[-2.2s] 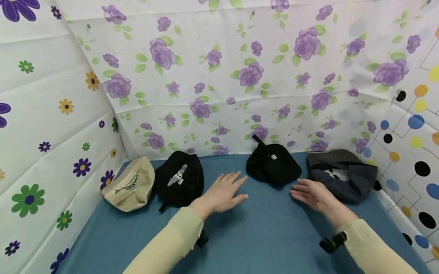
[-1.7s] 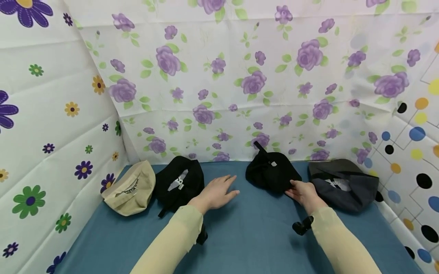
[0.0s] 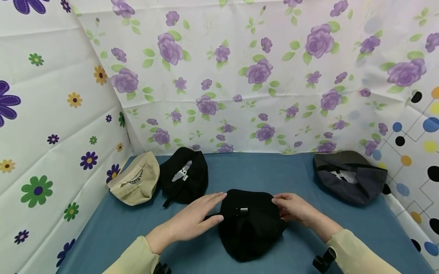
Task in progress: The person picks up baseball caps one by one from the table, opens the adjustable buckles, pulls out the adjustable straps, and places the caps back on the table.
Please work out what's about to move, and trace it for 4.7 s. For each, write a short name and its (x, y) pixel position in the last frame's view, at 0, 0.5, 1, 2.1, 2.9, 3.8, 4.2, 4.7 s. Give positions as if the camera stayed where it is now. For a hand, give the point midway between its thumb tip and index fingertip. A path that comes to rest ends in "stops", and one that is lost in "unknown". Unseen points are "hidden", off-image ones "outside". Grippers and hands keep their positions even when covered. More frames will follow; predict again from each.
left hand: (222, 203) (232, 197) (236, 198) (240, 217) stops
right hand: (269, 197) (261, 194) (253, 214) (258, 214) (260, 216) (253, 212) (248, 212) (245, 213)

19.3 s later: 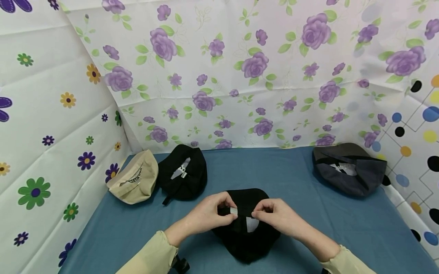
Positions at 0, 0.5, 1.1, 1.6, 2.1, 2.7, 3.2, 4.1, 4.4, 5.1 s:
right hand: (250, 213) (251, 211) (250, 212) (252, 212) (253, 213) (256, 211) (257, 209) (260, 209) stops

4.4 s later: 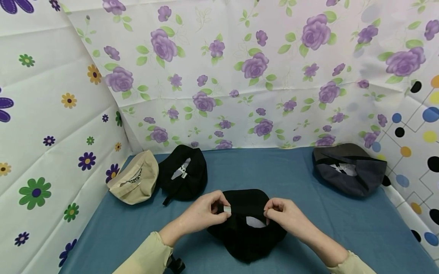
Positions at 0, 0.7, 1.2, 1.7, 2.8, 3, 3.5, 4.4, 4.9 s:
right hand: (261, 211) (263, 210) (264, 209) (264, 208) (266, 204) (267, 201) (268, 197) (271, 200) (274, 198)

